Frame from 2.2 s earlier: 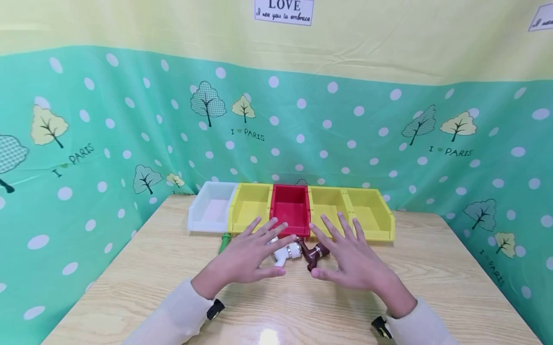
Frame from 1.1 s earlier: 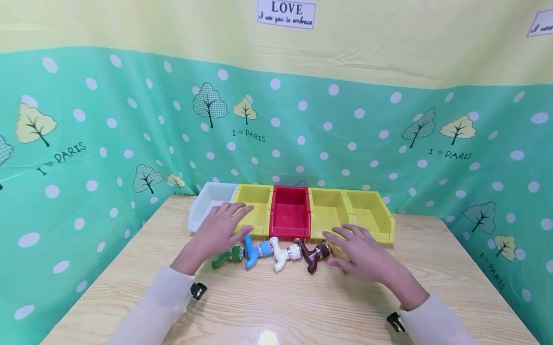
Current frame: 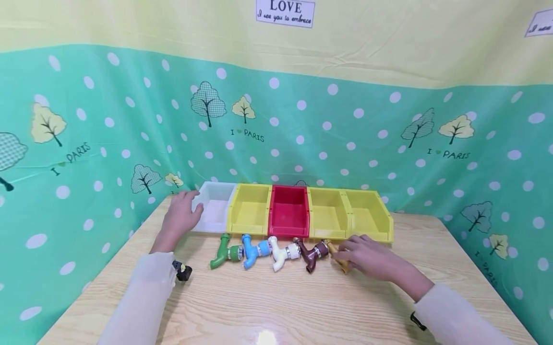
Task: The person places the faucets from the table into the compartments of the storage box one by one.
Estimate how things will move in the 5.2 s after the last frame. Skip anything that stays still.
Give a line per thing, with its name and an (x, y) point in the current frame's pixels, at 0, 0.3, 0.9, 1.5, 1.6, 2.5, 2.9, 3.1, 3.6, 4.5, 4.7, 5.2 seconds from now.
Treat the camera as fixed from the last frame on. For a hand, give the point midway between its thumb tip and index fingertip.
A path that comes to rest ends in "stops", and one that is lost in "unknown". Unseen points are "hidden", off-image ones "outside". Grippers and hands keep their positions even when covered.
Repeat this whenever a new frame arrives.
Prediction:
orange faucet: (337, 256) (337, 256) (337, 255) (346, 249) (348, 244) (364, 211) (359, 210) (358, 213) (357, 217) (361, 221) stops
right hand: (337, 265) (339, 267) (338, 270) (349, 261) (351, 256) (368, 224) (363, 221) (362, 223) (360, 226) (362, 224) (361, 227) (336, 239)

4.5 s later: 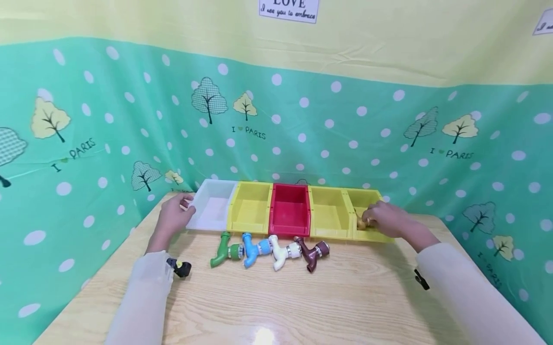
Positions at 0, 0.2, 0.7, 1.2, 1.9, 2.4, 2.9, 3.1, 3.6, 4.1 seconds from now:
dark brown faucet: (313, 253) (313, 253) (313, 253) (313, 253) (308, 253) (315, 257) (324, 232) (325, 223) (323, 211) (322, 210)
right hand: (364, 224) (363, 227) (338, 239) (318, 260) (307, 272) (317, 277) (326, 253) (325, 242) (323, 228) (321, 226)

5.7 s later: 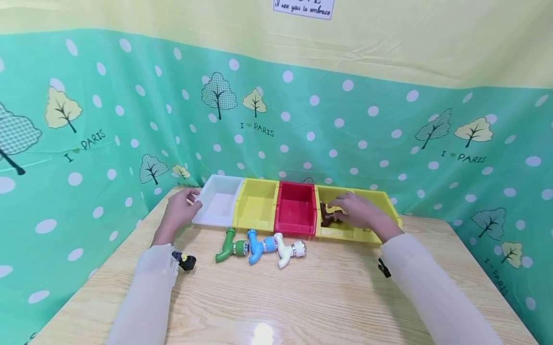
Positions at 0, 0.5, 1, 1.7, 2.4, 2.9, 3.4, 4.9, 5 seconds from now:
white faucet: (289, 250) (289, 250) (289, 250) (283, 251) (290, 251) (290, 230) (291, 214) stops
right hand: (328, 215) (314, 230) (297, 256) (282, 262) (290, 265) (290, 245) (293, 231) (285, 221) (287, 223)

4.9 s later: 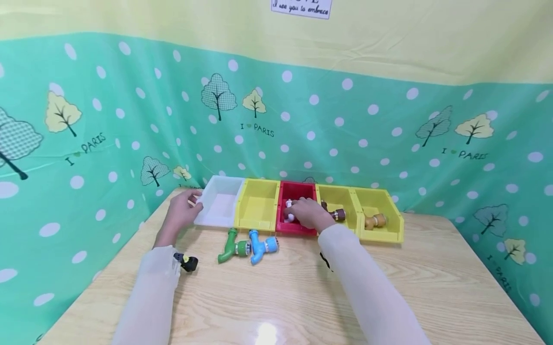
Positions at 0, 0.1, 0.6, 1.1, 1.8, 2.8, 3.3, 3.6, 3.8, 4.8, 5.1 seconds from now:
left hand: (195, 199) (195, 199) (196, 200) (196, 200) (196, 200) (195, 198) (225, 205) (245, 224) (248, 236) (242, 253) (242, 254)
right hand: (286, 221) (288, 223) (295, 219) (322, 211) (376, 217) (404, 223) stops

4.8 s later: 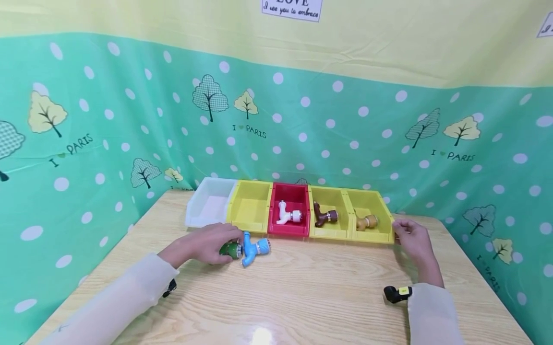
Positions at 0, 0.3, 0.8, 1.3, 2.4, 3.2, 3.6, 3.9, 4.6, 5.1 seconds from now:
green faucet: (230, 249) (230, 250) (232, 252) (239, 230) (253, 207) (253, 211) stops
left hand: (233, 255) (233, 256) (234, 259) (242, 237) (256, 211) (256, 215) (255, 209) (252, 217) (253, 259) (252, 265)

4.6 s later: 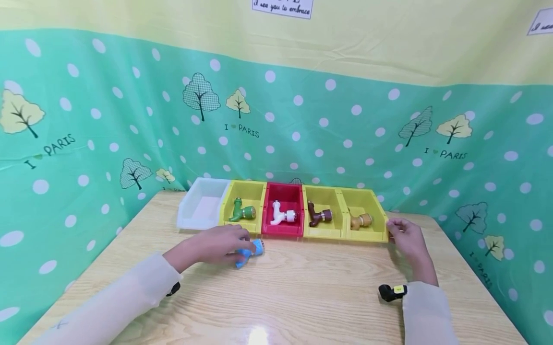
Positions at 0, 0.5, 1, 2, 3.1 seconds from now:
blue faucet: (249, 250) (251, 249) (249, 248) (219, 212) (211, 199)
left hand: (246, 260) (245, 267) (244, 266) (211, 228) (203, 214)

